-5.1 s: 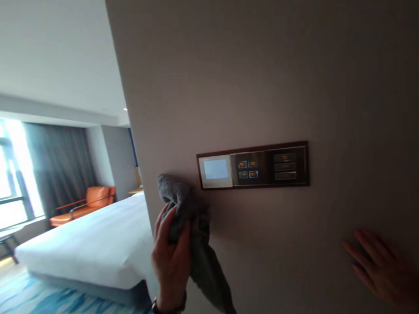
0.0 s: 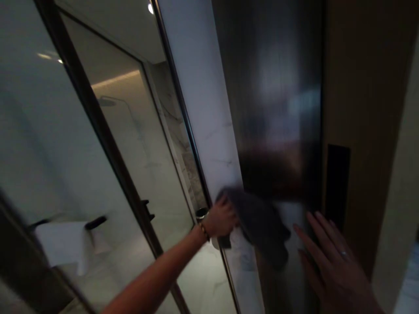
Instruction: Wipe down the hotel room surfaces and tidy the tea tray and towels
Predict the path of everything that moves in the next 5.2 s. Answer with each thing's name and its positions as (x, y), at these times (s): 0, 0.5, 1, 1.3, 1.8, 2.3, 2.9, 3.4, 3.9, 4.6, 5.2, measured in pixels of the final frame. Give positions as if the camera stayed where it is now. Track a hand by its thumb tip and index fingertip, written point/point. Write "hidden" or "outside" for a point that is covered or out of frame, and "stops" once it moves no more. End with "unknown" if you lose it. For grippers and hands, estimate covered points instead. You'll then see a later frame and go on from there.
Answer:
dark gray cleaning cloth: (252, 221) (240, 190) (240, 235) (230, 139) (226, 293) outside (233, 300) (227, 258) stops
left hand: (239, 218)/(243, 215) (245, 218)/(241, 203) (232, 243)/(235, 241) (224, 151)/(220, 135) (229, 301)/(233, 305) outside (206, 205)/(201, 188) (213, 207)/(207, 186) (211, 208)/(202, 188) (213, 207)/(205, 187) (211, 208)/(201, 188)
right hand: (304, 249)/(295, 226) (260, 212)/(266, 194) (260, 212)/(266, 195) (260, 211)/(266, 194) (264, 288)/(273, 276) outside (239, 295)/(251, 290) (235, 259)/(244, 248) (235, 259)/(243, 246) stops

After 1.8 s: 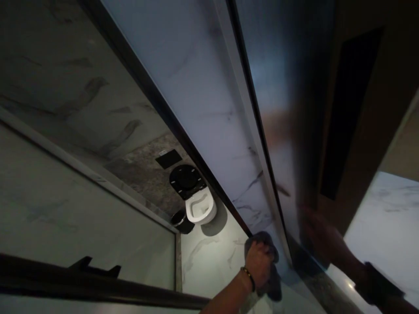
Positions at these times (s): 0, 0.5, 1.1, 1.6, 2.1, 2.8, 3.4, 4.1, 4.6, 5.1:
dark gray cleaning cloth: (264, 257) (326, 302) (282, 255) (252, 230) (255, 228) (257, 225) (255, 228) (256, 225) (257, 188) (261, 244)
left hand: (271, 260)/(275, 259) outside (215, 190)/(198, 171) (223, 189)/(198, 169) (223, 190)/(198, 171) (222, 188)/(199, 169) (223, 189)/(198, 171) (223, 188)/(198, 172) (222, 188)/(198, 172) (224, 191)/(197, 171)
right hand: (304, 222)/(299, 210) (339, 287)/(325, 282) (287, 245)/(287, 235) (260, 224)/(261, 209) (259, 224)/(260, 209) (259, 221)/(260, 207) (259, 221)/(258, 207) (261, 220)/(260, 205) (250, 185)/(250, 166) (265, 244)/(263, 233)

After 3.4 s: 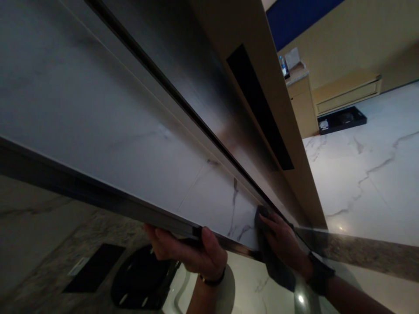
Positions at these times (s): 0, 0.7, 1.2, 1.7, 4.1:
dark gray cleaning cloth: (271, 249) (270, 244) (244, 199) (286, 262) outside
right hand: (269, 237)/(258, 223) (269, 233)/(257, 218) (236, 203)/(223, 183) (290, 258)/(279, 249) outside

